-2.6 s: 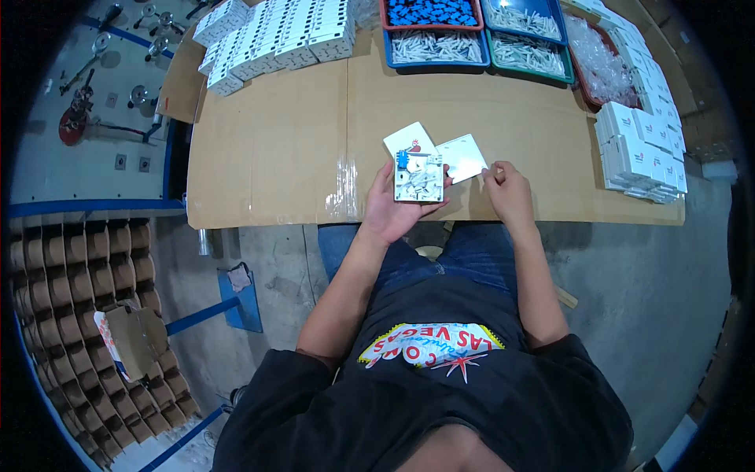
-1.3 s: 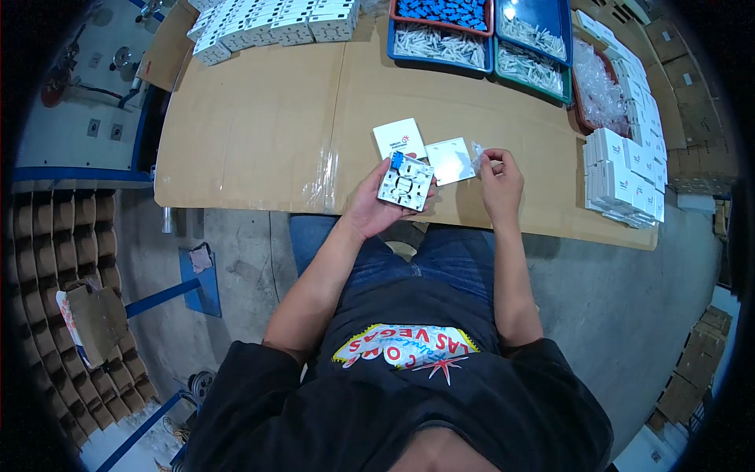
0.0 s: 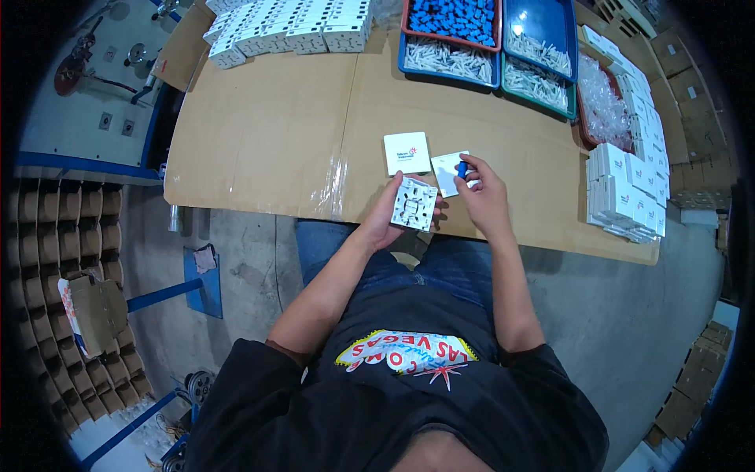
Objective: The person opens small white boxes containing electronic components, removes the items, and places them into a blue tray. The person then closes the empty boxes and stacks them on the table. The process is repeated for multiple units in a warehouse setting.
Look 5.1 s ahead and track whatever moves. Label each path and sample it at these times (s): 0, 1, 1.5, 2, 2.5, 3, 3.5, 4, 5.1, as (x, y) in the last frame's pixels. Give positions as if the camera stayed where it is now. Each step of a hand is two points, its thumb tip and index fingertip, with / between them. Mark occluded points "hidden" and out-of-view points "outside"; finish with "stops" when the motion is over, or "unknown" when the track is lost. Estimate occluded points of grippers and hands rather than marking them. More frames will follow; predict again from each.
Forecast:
white plastic box base: (414, 204) (410, 201) (411, 199) (416, 200) (418, 199) (447, 201) (506, 170) (520, 185) (520, 185)
white square lid with logo: (451, 173) (452, 174) (462, 151) (479, 153) (426, 196) (452, 198) (509, 168) (522, 181) (522, 181)
white plastic box base: (407, 156) (407, 156) (407, 156) (407, 156) (407, 156) (407, 156) (407, 156) (411, 161) (418, 186)
white square lid with logo: (407, 152) (407, 152) (407, 152) (407, 152) (407, 152) (407, 152) (407, 152) (411, 157) (424, 186)
left hand: (397, 171)/(426, 181) (394, 170)/(426, 177) (393, 168)/(428, 175) (396, 170)/(429, 172) (404, 168)/(434, 173) (410, 193)/(423, 219) (399, 183)/(381, 159) (406, 181)/(381, 136) (409, 168)/(435, 173)
right hand: (456, 180)/(461, 158) (453, 165)/(457, 145) (463, 147)/(474, 144) (480, 141)/(487, 131) (425, 222)/(428, 168) (444, 223)/(444, 178) (495, 187)/(512, 145) (467, 166)/(483, 144) (411, 207)/(424, 159)

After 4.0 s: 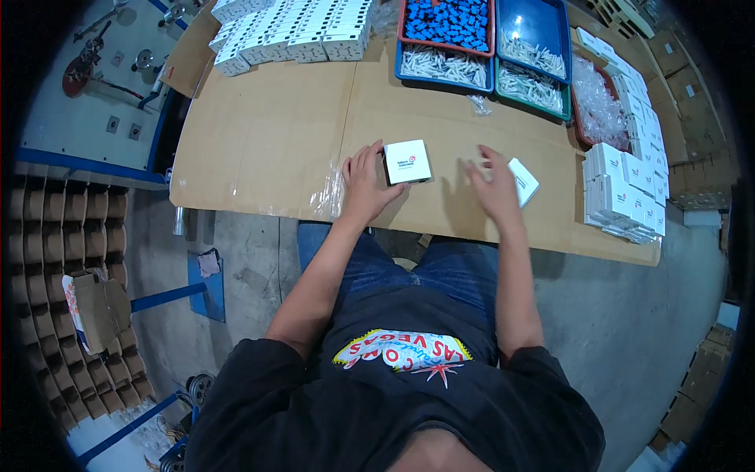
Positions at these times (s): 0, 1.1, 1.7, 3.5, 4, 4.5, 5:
white plastic box base: (407, 165) (412, 187) (408, 188) (401, 176) (402, 176) (405, 186) (388, 186)
white square lid with logo: (407, 162) (418, 187) (415, 187) (408, 175) (409, 176) (422, 176) (447, 179)
left hand: (404, 186)/(379, 141) (404, 171)/(430, 176) (401, 174)/(425, 177) (416, 187)/(398, 154) (420, 187)/(401, 157) (416, 188)/(400, 157) (366, 173)/(399, 160)
right hand: (462, 169)/(478, 148) (406, 208)/(418, 162) (413, 206)/(415, 168) (418, 193)/(412, 161) (423, 191)/(414, 163) (441, 184)/(425, 168) (469, 162)/(460, 162)

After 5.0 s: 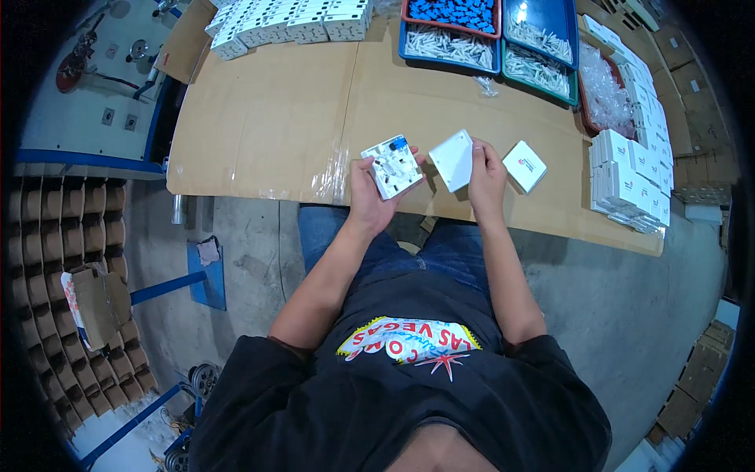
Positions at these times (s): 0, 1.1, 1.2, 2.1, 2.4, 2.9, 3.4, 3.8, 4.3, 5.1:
white plastic box base: (393, 166) (411, 182) (409, 180) (396, 171) (398, 172) (392, 170) (392, 169) (390, 167) (397, 169) (401, 172)
small blue connector: (398, 144) (424, 162) (422, 159) hidden hidden hidden hidden hidden hidden hidden
small clear bag of screws: (392, 171) (409, 188) (409, 186) (399, 173) (403, 177) (410, 169) (455, 94) stops
left hand: (371, 153)/(403, 141) (402, 167)/(426, 150) (397, 163)/(420, 146) (370, 149)/(412, 146) (370, 151)/(406, 144) (360, 148)/(394, 143) (360, 147)/(395, 142) (353, 145)/(395, 139) (365, 146)/(402, 141) (369, 147)/(410, 145)
right hand: (476, 144)/(466, 144) (416, 170)/(419, 162) (417, 167)/(419, 160) (438, 106)/(435, 98) (406, 182)/(413, 176) (416, 166)/(418, 165) (457, 170)/(469, 150) (462, 150)/(453, 151) (475, 145)/(447, 143) (484, 140)/(444, 137)

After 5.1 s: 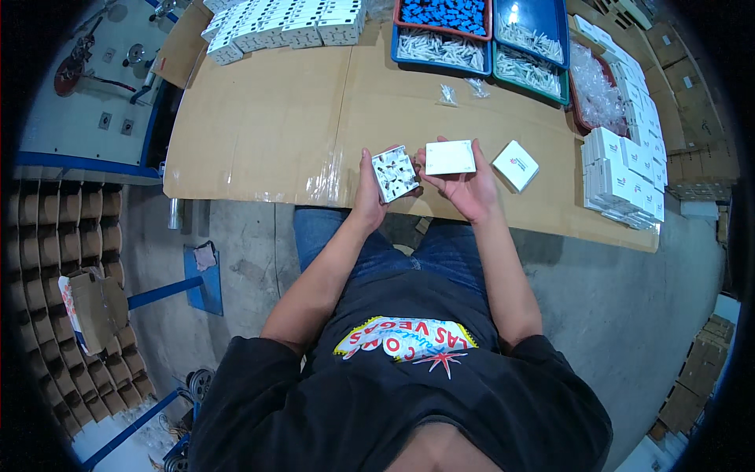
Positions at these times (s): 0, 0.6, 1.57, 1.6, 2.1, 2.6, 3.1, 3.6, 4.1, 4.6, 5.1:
white plastic box base: (514, 168) (514, 168) (514, 168) (514, 168) (529, 160) (539, 158) stops
white square lid with logo: (516, 165) (516, 165) (516, 165) (516, 165) (528, 158) (540, 156) stops
white plastic box base: (394, 173) (398, 174) (420, 163) (427, 161) (482, 165) (502, 168) stops
white square lid with logo: (449, 157) (437, 167) (428, 164) (435, 161) (488, 164) (506, 166) stops
small white box with logo: hidden hidden hidden hidden hidden outside outside outside outside outside (263, 16)
small white box with logo: hidden hidden hidden hidden hidden outside outside outside outside outside (273, 13)
small white box with logo: hidden hidden hidden hidden hidden outside outside outside outside outside (294, 13)
small white box with logo: hidden hidden hidden hidden hidden outside outside outside outside outside (292, 9)
small white box with logo: hidden hidden hidden hidden hidden outside outside outside outside outside (294, 6)
left hand: (362, 149)/(403, 147) (369, 152)/(401, 146) (393, 157)/(405, 146) (392, 156)/(403, 146) (401, 160)/(401, 149) (342, 133)/(339, 121) (280, 131)/(270, 116) (286, 132)/(271, 115) stops
right hand: (476, 140)/(437, 138) (431, 158)/(431, 142) (413, 182)/(435, 146) (421, 180)/(443, 143) (477, 185)/(493, 146) (467, 142)/(477, 109) (275, 13)/outside outside outside outside (293, 22)/outside

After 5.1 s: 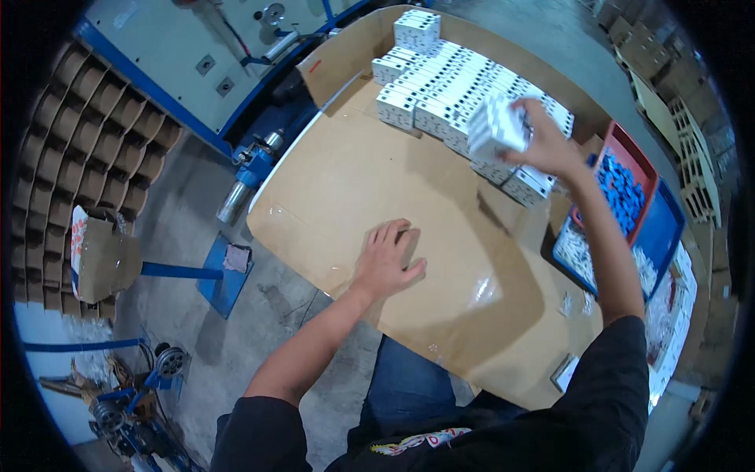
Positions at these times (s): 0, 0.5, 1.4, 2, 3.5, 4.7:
small white box with logo: (481, 124) (506, 269) (455, 259) stops
small white box with logo: (490, 127) (495, 272) (463, 275) (486, 269) stops
small white box with logo: (498, 131) (483, 272) (466, 279) (486, 283) (524, 376) (521, 372)
small white box with logo: (506, 135) (479, 285) (438, 283) (443, 274) (468, 302) (468, 302)
small white box with logo: (514, 138) (478, 301) (450, 322) (459, 327) stops
left hand: (421, 263)/(415, 232) (416, 249)/(414, 225) (432, 252)/(433, 255) (445, 276)/(421, 248) (533, 374)/(535, 368) (529, 372)/(531, 360)
right hand: (503, 156)/(512, 109) (475, 305)/(509, 263) (449, 315)/(477, 283) (480, 307)/(502, 282) (519, 408)/(545, 374) (535, 408)/(541, 372)

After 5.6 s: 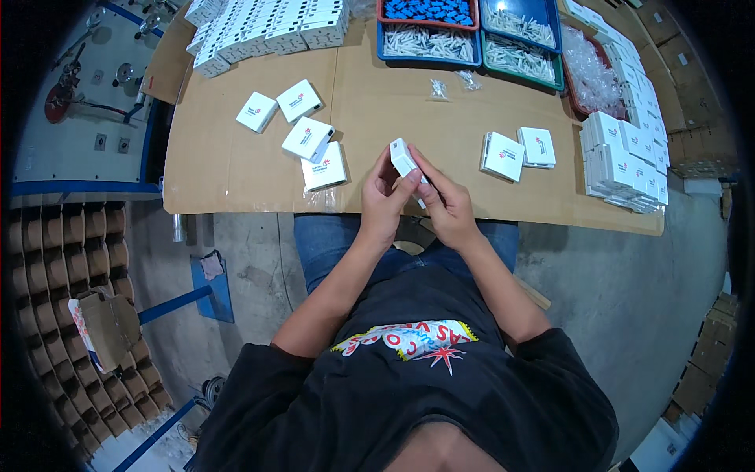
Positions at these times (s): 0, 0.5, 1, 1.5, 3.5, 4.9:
left hand: (418, 172)/(400, 144) (424, 176)/(405, 144) (425, 177)/(403, 146) (424, 177)/(404, 149) (403, 171)/(402, 146) (392, 155)/(424, 160)
right hand: (416, 188)/(414, 152) (429, 184)/(419, 154) (429, 182)/(418, 155) (434, 180)/(419, 157) (421, 185)/(418, 150) (405, 200)/(416, 150)

